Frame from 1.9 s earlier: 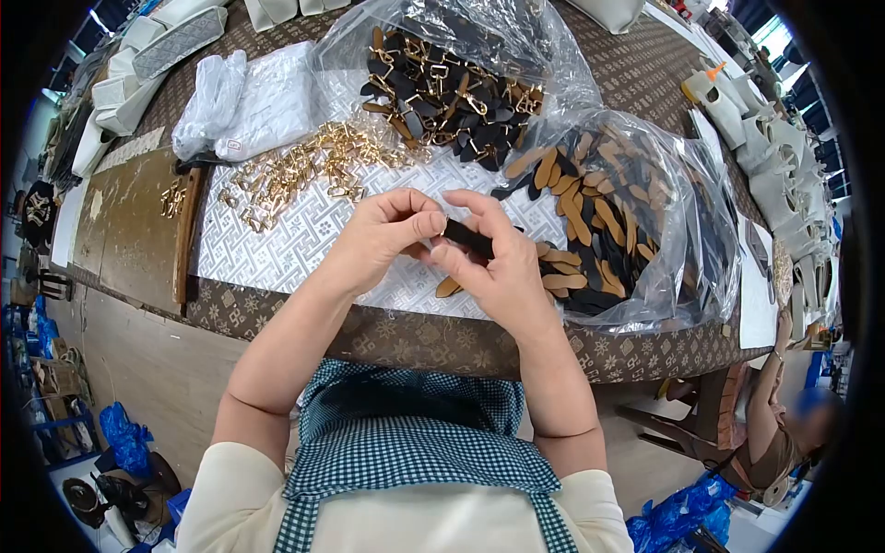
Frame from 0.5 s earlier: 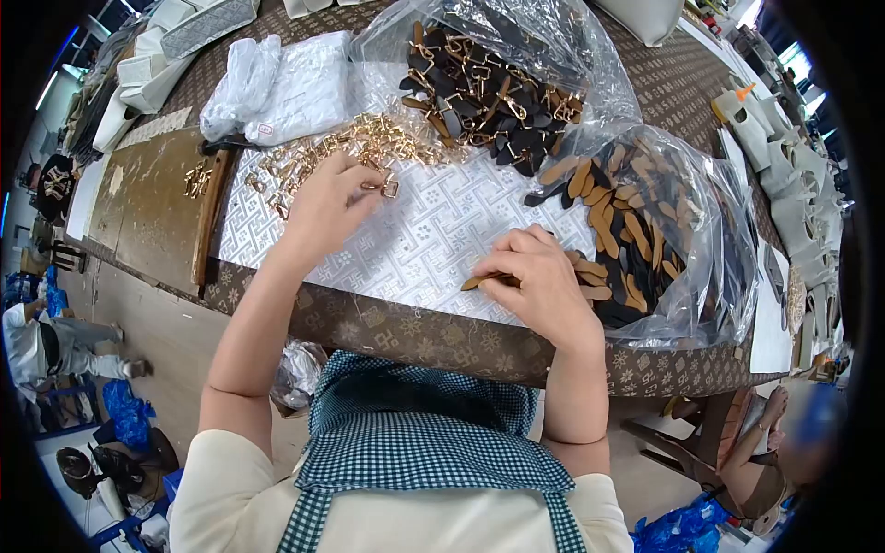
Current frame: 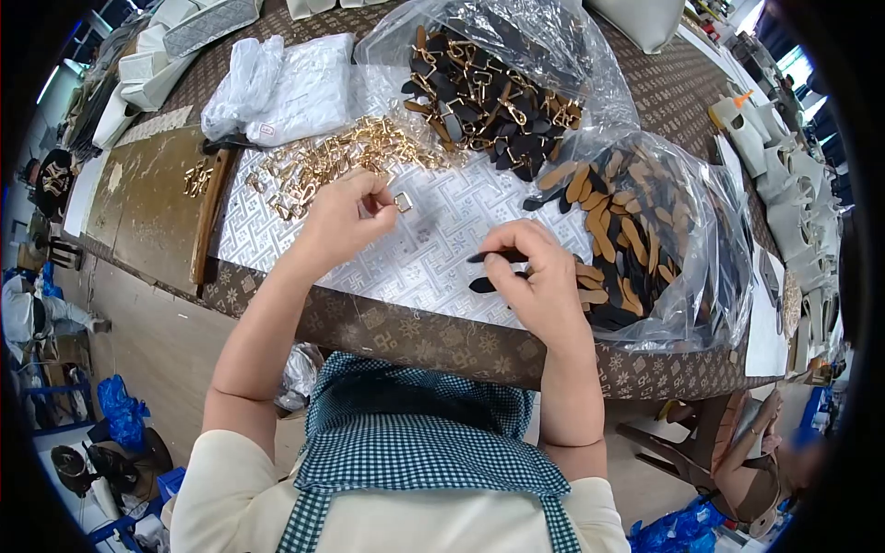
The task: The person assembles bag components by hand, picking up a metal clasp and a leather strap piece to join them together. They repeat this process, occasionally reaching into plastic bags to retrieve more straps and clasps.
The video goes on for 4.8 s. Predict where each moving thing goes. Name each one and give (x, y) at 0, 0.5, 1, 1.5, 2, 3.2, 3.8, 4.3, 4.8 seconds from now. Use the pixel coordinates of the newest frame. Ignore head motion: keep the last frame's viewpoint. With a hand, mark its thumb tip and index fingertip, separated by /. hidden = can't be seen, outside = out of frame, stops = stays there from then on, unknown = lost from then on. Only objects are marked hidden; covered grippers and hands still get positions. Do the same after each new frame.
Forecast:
gold metal clasp: (397, 203) (489, 250) (489, 250) (490, 244) (491, 239) hidden hidden hidden hidden
black leather strap piece: hidden hidden hidden hidden hidden (491, 236) (508, 245) (506, 257) (509, 246)
gold metal clasp: hidden hidden hidden hidden hidden (431, 196) (489, 237) (493, 246) (504, 240)
left hand: (392, 214)/(385, 207) (470, 257)/(478, 239) (476, 256)/(475, 245) (468, 254)/(467, 259) (468, 224)/(464, 232) (432, 189)/(428, 191) (483, 223)/(483, 230) (478, 233)/(475, 244) (483, 224)/(479, 234)
right hand: (496, 257)/(495, 249) (505, 248)/(498, 228) (501, 245)/(497, 221) (466, 261)/(482, 246) (482, 252)/(494, 220) (495, 240)/(499, 225) (505, 244)/(501, 216) (479, 258)/(494, 240) (502, 247)/(506, 228)

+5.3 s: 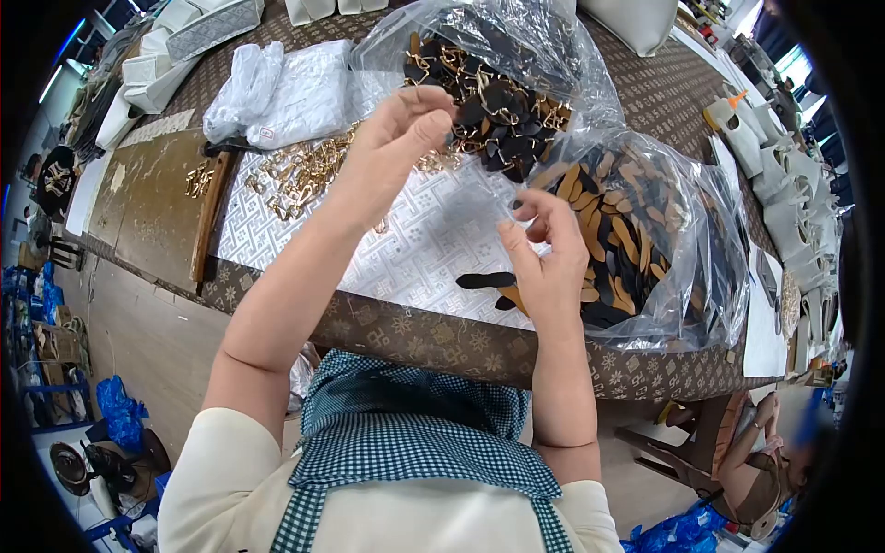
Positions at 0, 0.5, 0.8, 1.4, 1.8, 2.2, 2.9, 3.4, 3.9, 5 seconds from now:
black leather strap piece: (485, 281) (482, 280) (491, 242) (499, 242) (495, 253) (489, 253) (516, 236) hidden hidden hidden
gold metal clasp: (380, 225) (378, 210) (426, 228) (487, 233) (479, 240) (478, 241) (486, 223) hidden hidden hidden
bunch of gold metal clasps: (286, 187) (286, 187) (286, 187) (286, 187) (286, 187) (286, 187) (286, 187) (286, 187) (331, 192) (411, 218)
black and tan leather strap piece: hidden hidden hidden hidden hidden hidden (497, 291) (497, 291) (497, 291) (511, 240)
left hand: (444, 117)/(444, 107) (387, 217)/(372, 206) (434, 208)/(423, 205) (475, 227)/(472, 228) (473, 231)/(468, 237) (463, 227)/(459, 236) (490, 209)/(488, 215) (401, 134)/(403, 123) (327, 193)/(312, 161) (366, 240)/(353, 233)
right hand: (502, 231)/(520, 203) (483, 282)/(489, 268) (483, 240)/(490, 233) (488, 241)/(488, 219) (462, 255)/(485, 233) (468, 252)/(486, 236) (488, 230)/(510, 231) (511, 216)/(537, 181) (506, 220)/(510, 203) (517, 241)/(522, 241)

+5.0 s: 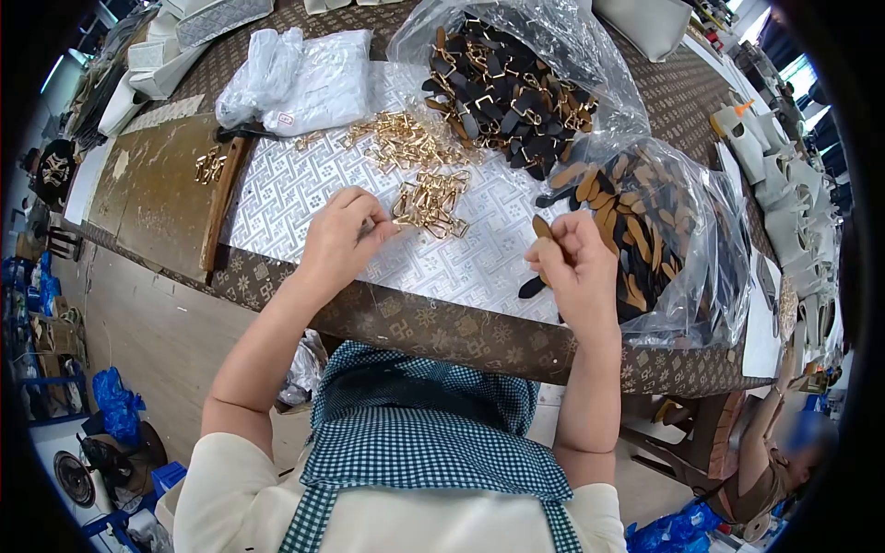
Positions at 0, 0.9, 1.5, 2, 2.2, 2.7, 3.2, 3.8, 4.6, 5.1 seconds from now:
black and tan leather strap piece: (545, 235) (538, 212) (538, 215) (530, 226) (527, 221) hidden hidden hidden hidden hidden
gold metal clasp: (379, 225) (512, 194) (510, 205) (512, 221) (517, 219) hidden hidden hidden hidden hidden
gold metal clasp: hidden hidden hidden hidden hidden (397, 234) (384, 233) (502, 203) (514, 231) (538, 214)
left hand: (392, 231)/(379, 223) (504, 187)/(506, 188) (506, 204)/(504, 200) (502, 209)/(497, 218) (497, 207)/(493, 214) (473, 88)/(470, 70) (383, 244)/(365, 232) (483, 208)/(490, 195) (482, 227)/(479, 232) (491, 197)/(486, 204)
right hand: (545, 237)/(549, 237) (520, 214)/(533, 202) (513, 219)/(526, 202) (504, 229)/(514, 210) (506, 225)/(517, 211) (599, 214)/(606, 210) (600, 211)/(601, 213) (512, 226)/(519, 208) (492, 246)/(503, 226) (518, 234)/(538, 188)

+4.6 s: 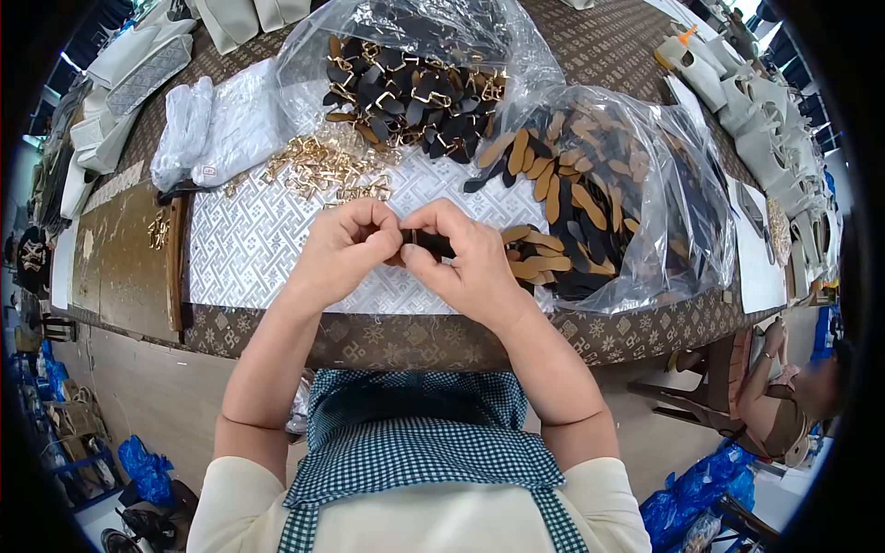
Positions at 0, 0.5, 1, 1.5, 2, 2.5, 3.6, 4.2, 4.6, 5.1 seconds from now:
gold metal clasp: (413, 236) (435, 211) hidden hidden hidden hidden hidden hidden hidden hidden
black leather strap piece: (429, 242) (435, 210) hidden hidden hidden hidden hidden hidden hidden hidden
black and tan leather strap piece: (517, 234) (510, 235) (502, 237) (456, 217) (435, 235) (449, 231) hidden hidden hidden hidden
gold metal clasp: hidden hidden (331, 231) (340, 240) (404, 215) (424, 228) hidden hidden hidden hidden
black and tan leather strap piece: hidden hidden hidden hidden hidden hidden (506, 270) (491, 255) (437, 225) (443, 245)
gold metal clasp: hidden hidden hidden hidden hidden hidden (380, 238) (378, 236) (423, 226) (414, 237)
left hand: (396, 235)/(394, 240) (398, 201)/(394, 210) (346, 239)/(340, 224) (342, 239)/(335, 235) (395, 216)/(397, 227) (415, 231)/(412, 224) (373, 122)/(362, 91) (379, 239)/(375, 227) (413, 229)/(416, 209) (422, 248)/(415, 236)
right hand: (406, 254)/(416, 229) (432, 233)/(445, 177) (504, 242)/(502, 231) (460, 211)/(459, 214) (427, 233)/(431, 220) (434, 231)/(437, 217) (522, 202)/(532, 173) (513, 254)/(508, 244) (450, 226)/(448, 216) (434, 244)/(427, 218)

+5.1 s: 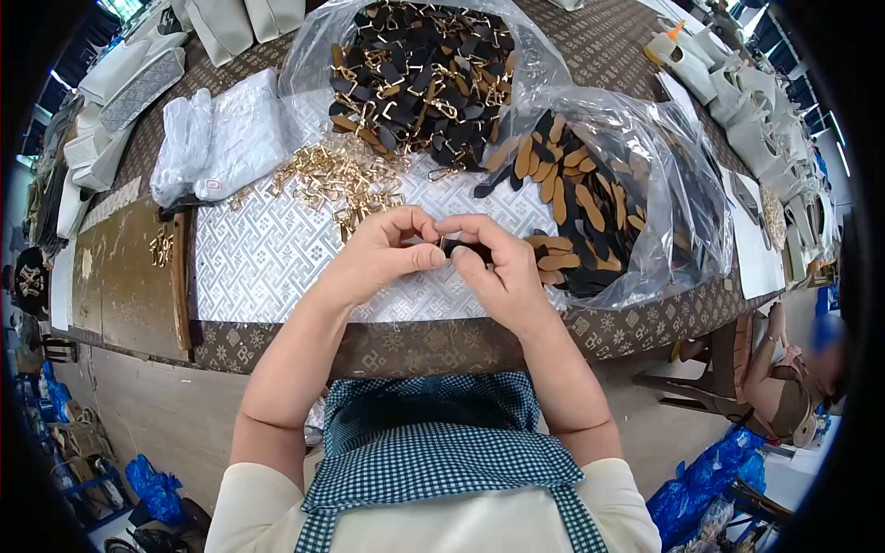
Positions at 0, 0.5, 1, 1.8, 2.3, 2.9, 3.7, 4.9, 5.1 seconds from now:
gold metal clasp: (440, 243) (438, 257) (456, 254) hidden hidden hidden hidden hidden hidden
black leather strap piece: (498, 282) (498, 282) (498, 282) (498, 282) (486, 266) (480, 257) (460, 237) (463, 244) (426, 137)
gold metal clasp: hidden hidden hidden (375, 232) (407, 210) (414, 217) (428, 227) (446, 235) (433, 137)
left hand: (442, 254)/(433, 243) (438, 248)/(426, 258) (430, 237)/(425, 244) (390, 236)/(378, 226) (402, 220)/(389, 215) (410, 223)/(402, 218) (422, 218)/(423, 215) (424, 214)/(420, 223) (390, 114)/(406, 112)
right hand: (453, 249)/(445, 224) (440, 266)/(442, 238) (449, 255)/(456, 233) (527, 272)/(535, 261) (489, 266)/(498, 259) (470, 249)/(480, 242) (451, 235)/(446, 218) (438, 250)/(461, 223) (515, 241)/(523, 224)

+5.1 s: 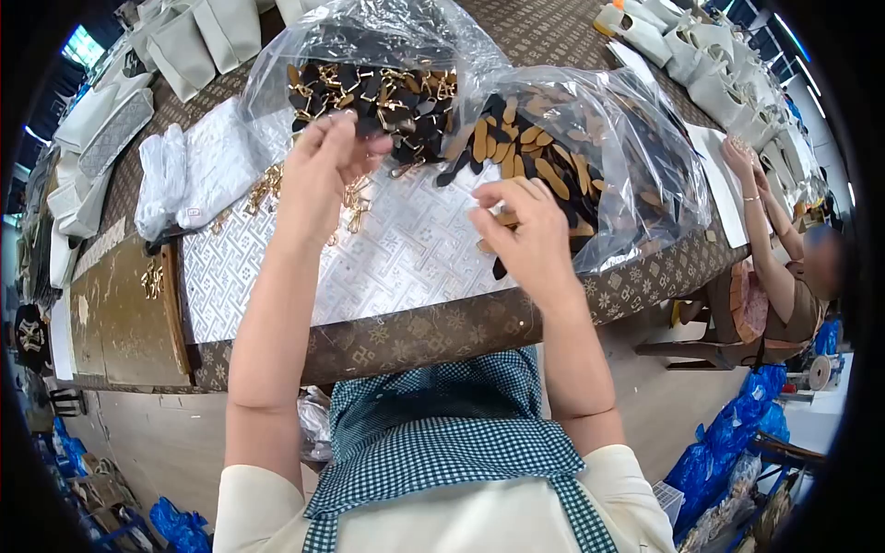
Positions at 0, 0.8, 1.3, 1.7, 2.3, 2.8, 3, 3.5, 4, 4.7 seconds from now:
black leather strap piece: hidden (414, 207) (406, 229) (410, 238) (410, 210) hidden hidden hidden hidden hidden
gold metal clasp: hidden (370, 210) (392, 231) (395, 236) (407, 211) hidden hidden hidden hidden hidden
black leather strap piece: hidden hidden hidden hidden hidden (519, 229) (516, 229) (392, 224) (401, 231) (407, 236)
gold metal clasp: hidden hidden hidden hidden hidden (360, 217) (361, 214) (374, 219) (387, 228) (400, 232)
left hand: (343, 119)/(358, 116) (363, 216)/(361, 205) (387, 224)/(387, 222) (383, 227)/(382, 236) (373, 196)/(375, 206) (353, 216)/(338, 210) (352, 221)/(339, 219) (361, 204)/(363, 215) (378, 221)/(382, 225) (382, 228)/(381, 235)
right hand: (477, 218)/(483, 201) (422, 210)/(418, 205) (405, 232)/(401, 212) (389, 250)/(396, 224) (421, 236)/(437, 177) (519, 238)/(524, 224) (519, 236)/(523, 224) (397, 229)/(389, 203) (394, 235)/(389, 209) (390, 242)/(402, 224)

